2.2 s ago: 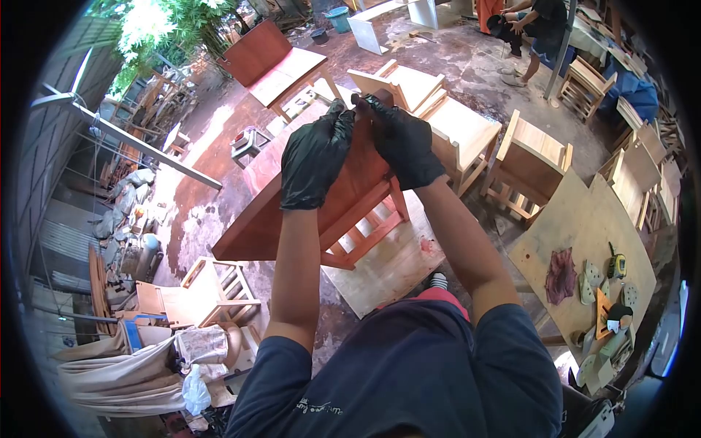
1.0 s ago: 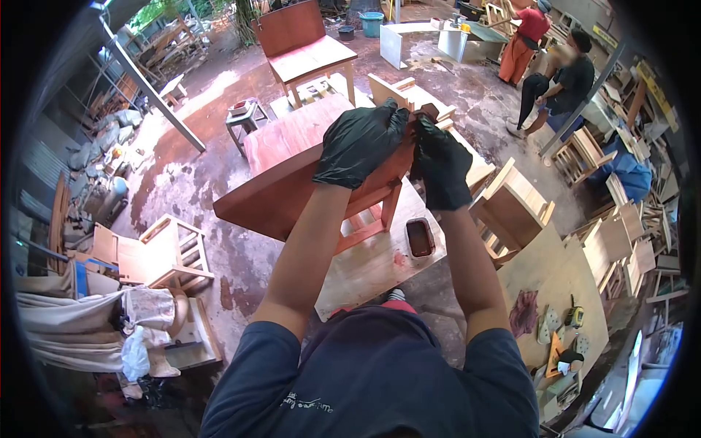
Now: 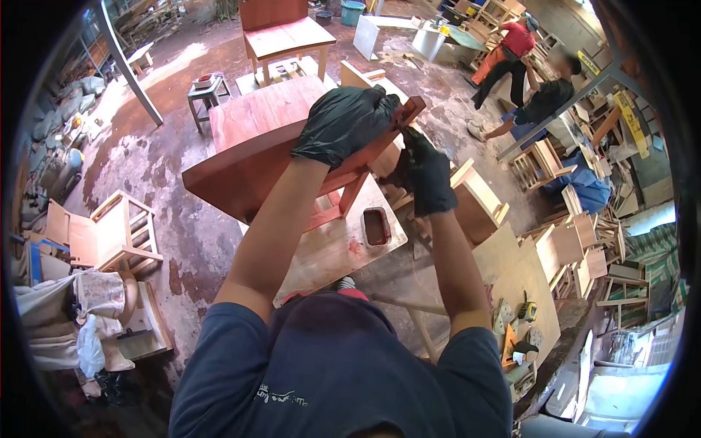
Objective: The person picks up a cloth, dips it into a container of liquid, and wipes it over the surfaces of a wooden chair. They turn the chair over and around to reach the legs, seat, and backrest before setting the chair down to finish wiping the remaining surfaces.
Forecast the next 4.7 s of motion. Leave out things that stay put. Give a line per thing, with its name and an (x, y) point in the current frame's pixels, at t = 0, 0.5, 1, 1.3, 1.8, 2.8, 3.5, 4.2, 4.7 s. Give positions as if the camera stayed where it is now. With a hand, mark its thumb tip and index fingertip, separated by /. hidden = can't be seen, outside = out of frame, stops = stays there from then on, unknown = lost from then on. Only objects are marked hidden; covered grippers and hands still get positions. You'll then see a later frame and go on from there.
dark maroon stain-soaked cloth: (399, 171) (400, 151) (392, 152) (392, 150) (394, 149) (430, 118) (446, 104) (402, 93) (393, 81)
left hand: (395, 108)/(377, 111) (389, 105)/(380, 104) (390, 110)/(378, 108) (390, 105)/(379, 104) (388, 106)/(377, 102) (388, 108)/(378, 104) (392, 103)/(383, 79) (398, 87)/(382, 70) (389, 74)/(360, 60)
right hand: (405, 148)/(405, 131) (396, 123)/(397, 121) (401, 117)/(403, 115) (397, 118)/(400, 116) (398, 117)/(399, 116) (458, 99)/(459, 93) (448, 95)/(440, 83) (404, 99)/(392, 95) (393, 78)/(379, 68)

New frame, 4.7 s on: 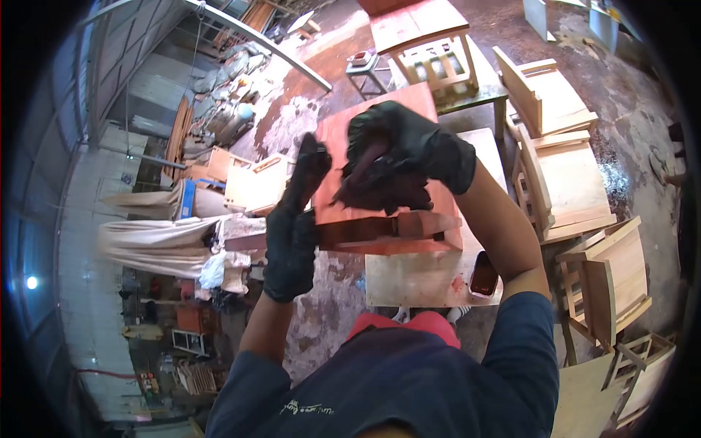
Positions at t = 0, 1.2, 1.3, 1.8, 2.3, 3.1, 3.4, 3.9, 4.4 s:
dark maroon stain-soaked cloth: (378, 184) (384, 316) (397, 312) (417, 295) (398, 261) (394, 261) (396, 271) (400, 253) (401, 246)
left hand: (308, 212)/(313, 162) (354, 286)/(374, 265) (355, 289)/(363, 277) (368, 269)/(377, 257) (383, 219)/(390, 215) (381, 210)/(385, 209) (378, 182)/(382, 180) (371, 219)/(390, 204) (377, 209)/(400, 199)
right hand: (367, 185)/(356, 162) (402, 319)/(424, 284) (416, 317)/(435, 278) (417, 298)/(444, 267) (395, 277)/(401, 256) (390, 279)/(390, 266) (407, 288)/(399, 264) (401, 271)/(406, 251) (396, 265)/(407, 247)

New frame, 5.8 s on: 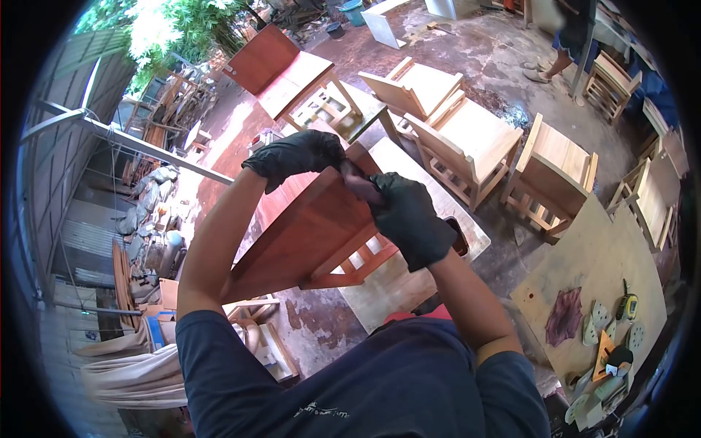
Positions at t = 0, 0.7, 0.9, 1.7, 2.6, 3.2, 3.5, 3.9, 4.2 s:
dark maroon stain-soaked cloth: (360, 184) (346, 177) (355, 186) (282, 214) (353, 183) (475, 290) (513, 293) (531, 304) (528, 306)
left hand: (333, 169)/(344, 163) (325, 157)/(328, 149) (327, 165)/(333, 160) (331, 154)/(332, 147) (348, 153)/(350, 148) (255, 200)/(260, 162) (265, 243)/(246, 198) (268, 218)/(264, 188) (272, 213)/(268, 185)
right hand: (368, 195)/(357, 180) (364, 188)/(346, 172) (368, 199)/(359, 184) (374, 198)/(347, 179) (379, 192)/(357, 178) (477, 297)/(479, 285) (510, 299)/(517, 289) (528, 312)/(535, 297) (535, 324)/(541, 303)

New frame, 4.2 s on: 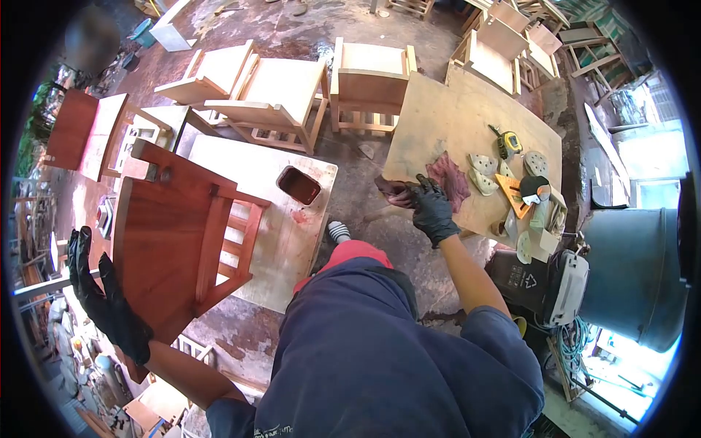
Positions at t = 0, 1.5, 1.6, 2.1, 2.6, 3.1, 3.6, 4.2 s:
crumpled pinkish-red rag: (449, 181) (281, 146) (252, 135) (139, 154) (135, 159) (129, 155) (366, 80) (160, 80)
right hand: (419, 205)/(411, 184) (294, 109)/(274, 114) (265, 102)/(243, 101) (133, 175)/(121, 140) (132, 169)/(125, 170) (121, 161)/(127, 157) (383, 53)/(372, 70) (152, 61)/(148, 40)

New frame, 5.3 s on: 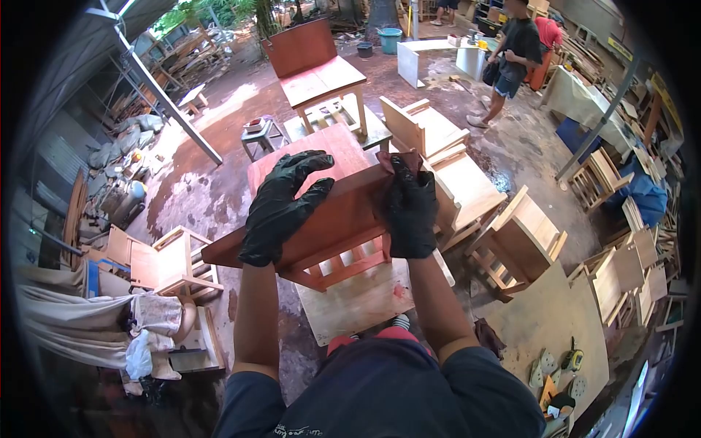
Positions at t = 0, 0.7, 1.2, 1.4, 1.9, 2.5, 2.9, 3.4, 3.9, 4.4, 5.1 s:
crumpled pinkish-red rag: (396, 166) (402, 243) (387, 230) (395, 243) (376, 211) (393, 138) (388, 151) (400, 106) (385, 148) (373, 154) (489, 183)
left hand: (328, 183)/(329, 163) (324, 191)/(324, 167) (318, 191)/(317, 167) (320, 191)/(319, 168) (325, 183)/(324, 160) (338, 159)/(329, 140) (335, 159)/(330, 146) (339, 158)/(335, 146) (337, 155)/(327, 147) (327, 161)/(323, 144) (337, 178)/(331, 150)
right hand: (397, 186)/(398, 160) (410, 220)/(403, 194) (389, 206)/(391, 188) (406, 221)/(400, 195) (390, 198)/(394, 178) (397, 143)/(393, 134) (386, 158)/(391, 156) (400, 82)/(389, 85) (398, 168)/(362, 159) (383, 170)/(356, 165) (502, 191)/(496, 168)

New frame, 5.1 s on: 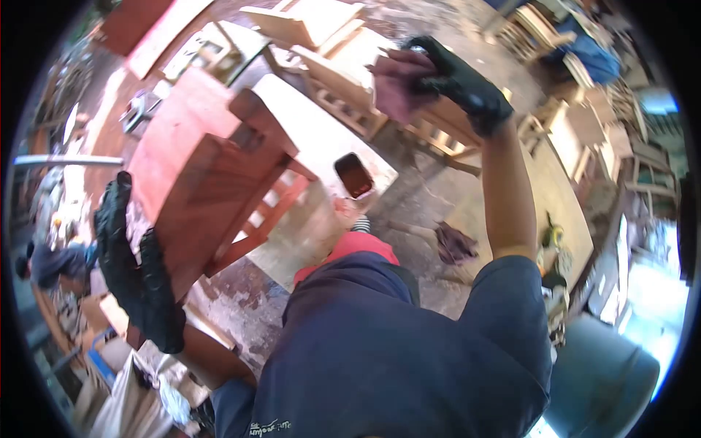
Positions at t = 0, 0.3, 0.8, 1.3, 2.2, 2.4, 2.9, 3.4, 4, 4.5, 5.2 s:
dark maroon stain-soaked cloth: (455, 243) (455, 243) (447, 241) (437, 243) (353, 227) (350, 233) (340, 221) (324, 191) (258, 140) (253, 132) (235, 137)
crumpled pinkish-red rag: (401, 84) (501, 216) (484, 233) stops
left hand: (144, 228)/(123, 183) (148, 240)/(136, 194) (148, 238)/(135, 201) (152, 284)/(126, 246) (333, 240)/(331, 227) (343, 235)/(344, 230) (306, 227)/(298, 214) (312, 233)/(309, 228) (197, 116)/(203, 111) (223, 125)/(231, 109) (205, 134)/(224, 115)
right hand: (428, 87)/(409, 50) (509, 221)/(509, 199) (458, 242)/(461, 235) (436, 238)/(431, 220) (400, 205)/(391, 178) (353, 257)/(368, 189) (350, 214)/(347, 197) (316, 191)/(314, 172) (258, 163)/(259, 134) (254, 148)/(255, 125) (269, 166)/(243, 146)

